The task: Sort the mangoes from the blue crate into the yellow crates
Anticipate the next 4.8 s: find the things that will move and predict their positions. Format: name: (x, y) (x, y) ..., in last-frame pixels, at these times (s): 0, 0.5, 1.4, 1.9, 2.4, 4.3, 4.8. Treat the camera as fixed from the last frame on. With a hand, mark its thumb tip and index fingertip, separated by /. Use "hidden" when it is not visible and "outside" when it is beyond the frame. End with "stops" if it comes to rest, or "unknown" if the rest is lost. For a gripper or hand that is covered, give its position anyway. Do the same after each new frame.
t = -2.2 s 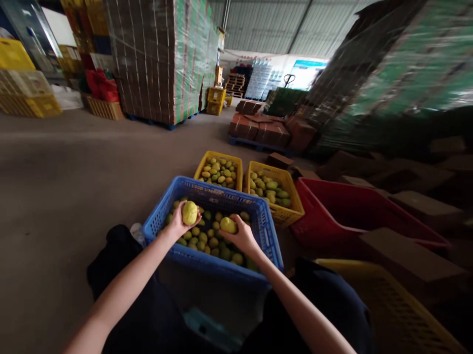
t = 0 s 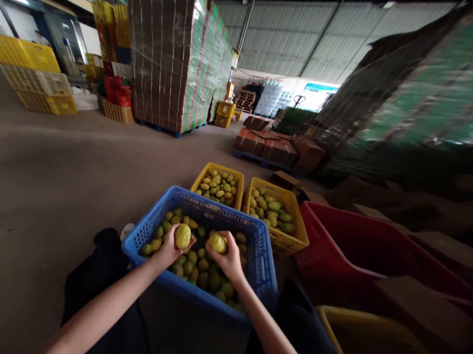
yellow-green mango: (183, 236) (199, 238) (195, 240) (197, 241) (196, 237) (230, 229) hidden
yellow mango with a green side: (217, 243) (215, 244) (211, 248) (213, 246) (226, 247) hidden hidden
left hand: (180, 225)/(183, 228) (196, 225)/(203, 229) (192, 229)/(198, 233) (196, 229)/(202, 230) (196, 222)/(208, 226) (228, 219)/(235, 217) (215, 231)/(215, 237)
right hand: (208, 247)/(215, 238) (205, 247)/(211, 235) (216, 238)/(208, 242) (216, 238)/(211, 237) (232, 236)/(219, 233) (202, 290)/(201, 283) (206, 279)/(209, 269)

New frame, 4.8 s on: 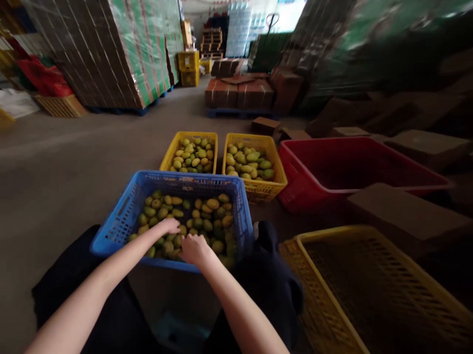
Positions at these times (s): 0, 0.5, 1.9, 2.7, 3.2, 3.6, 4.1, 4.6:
yellow mango with a green side: hidden hidden hidden (250, 202) (272, 215) (268, 218) (249, 215) (193, 217)
golden yellow mango: (213, 204) (213, 204) (213, 204) (213, 204) (213, 204) (208, 207) (201, 212) (170, 216)
right hand: (179, 252)/(184, 241) (171, 265)/(170, 256) (175, 252)/(176, 243) (236, 202)/(247, 195) (256, 214)/(270, 207) (252, 218)/(268, 210) (234, 216)/(247, 206) (187, 208)/(190, 208)

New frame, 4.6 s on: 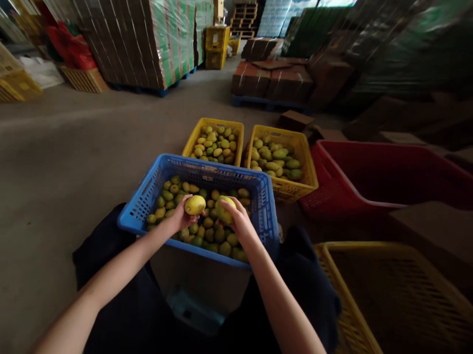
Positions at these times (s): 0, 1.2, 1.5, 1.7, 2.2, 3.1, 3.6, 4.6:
yellow mango with a green side: (225, 209) (217, 201) (213, 204) (218, 200) (215, 204) (213, 207) (216, 208) (221, 214)
golden yellow mango: (195, 205) (193, 195) (190, 193) (194, 201) (190, 198) (189, 198) (186, 201) (184, 201)
left hand: (192, 195)/(203, 204) (202, 208)/(196, 185) (198, 203)/(186, 185) (205, 214)/(201, 195) (200, 209)/(197, 188) (187, 188)/(196, 189) (182, 190)/(192, 189) (178, 193)/(188, 191)
right hand: (221, 200)/(221, 200) (213, 200)/(216, 199) (210, 206)/(211, 199) (221, 200)/(215, 198) (207, 218)/(218, 195) (216, 202)/(217, 197) (222, 194)/(215, 197) (227, 202)/(220, 204)

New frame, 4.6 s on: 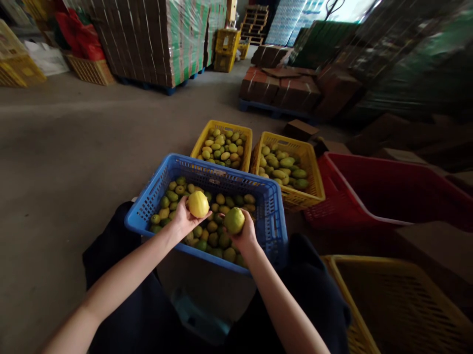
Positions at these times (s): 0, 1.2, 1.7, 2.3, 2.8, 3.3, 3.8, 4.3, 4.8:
yellow mango with a green side: (234, 220) (229, 229) (222, 220) (222, 218) (218, 213) (213, 209) (197, 207) (201, 225) (200, 216)
golden yellow mango: (198, 205) (209, 226) (203, 215) (203, 214) (208, 216) (207, 224) (215, 228) (222, 230) (217, 217)
left hand: (190, 196)/(201, 194) (205, 208)/(217, 220) (197, 203)/(204, 205) (198, 205)/(203, 206) (202, 205)/(207, 204) (207, 204)/(210, 207) (193, 191)/(200, 199) (199, 212)/(210, 220) unknown
right hand: (240, 209)/(234, 210) (239, 218)/(223, 220) (229, 209)/(223, 211) (227, 208)/(218, 215) (214, 216)/(217, 202) (195, 234)/(207, 213) (203, 236)/(215, 213) (209, 236)/(219, 218) (217, 211)/(218, 208)

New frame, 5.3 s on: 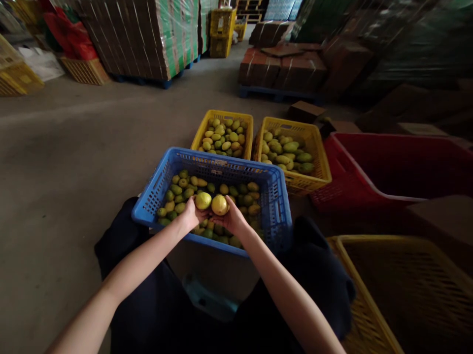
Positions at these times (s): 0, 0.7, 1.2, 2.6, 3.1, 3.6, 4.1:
yellow mango with a green side: (202, 201) (208, 218) (207, 211) (204, 198) (202, 202) (202, 220) (202, 205)
golden yellow mango: (220, 205) (228, 217) (226, 213) (234, 207) (234, 209) (240, 223) (232, 215)
left hand: (195, 196)/(207, 196) (202, 194)/(211, 198) (200, 192)/(211, 191) (201, 190)/(211, 187) (200, 192)/(208, 188) (209, 194)/(208, 211) (202, 191)/(208, 192)
right hand: (225, 198)/(211, 204) (235, 202)/(224, 207) (234, 198)/(225, 203) (242, 193)/(236, 190) (239, 193)/(234, 192) (240, 195)/(236, 212) (236, 192)/(226, 200)

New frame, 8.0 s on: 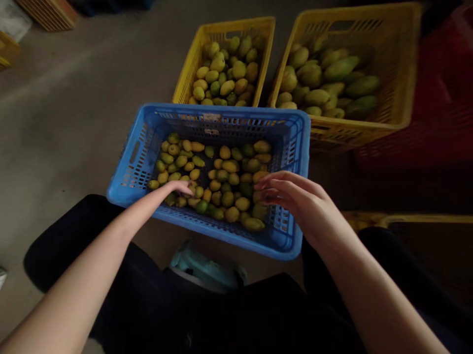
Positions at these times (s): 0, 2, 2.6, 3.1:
dull green mango: hidden (278, 197) (238, 191) (188, 183)
long pale yellow mango: hidden hidden (171, 176) (161, 174)
right hand: (269, 180)/(263, 184) (280, 177)/(275, 180) (243, 183)/(235, 181) (180, 193)/(193, 173)

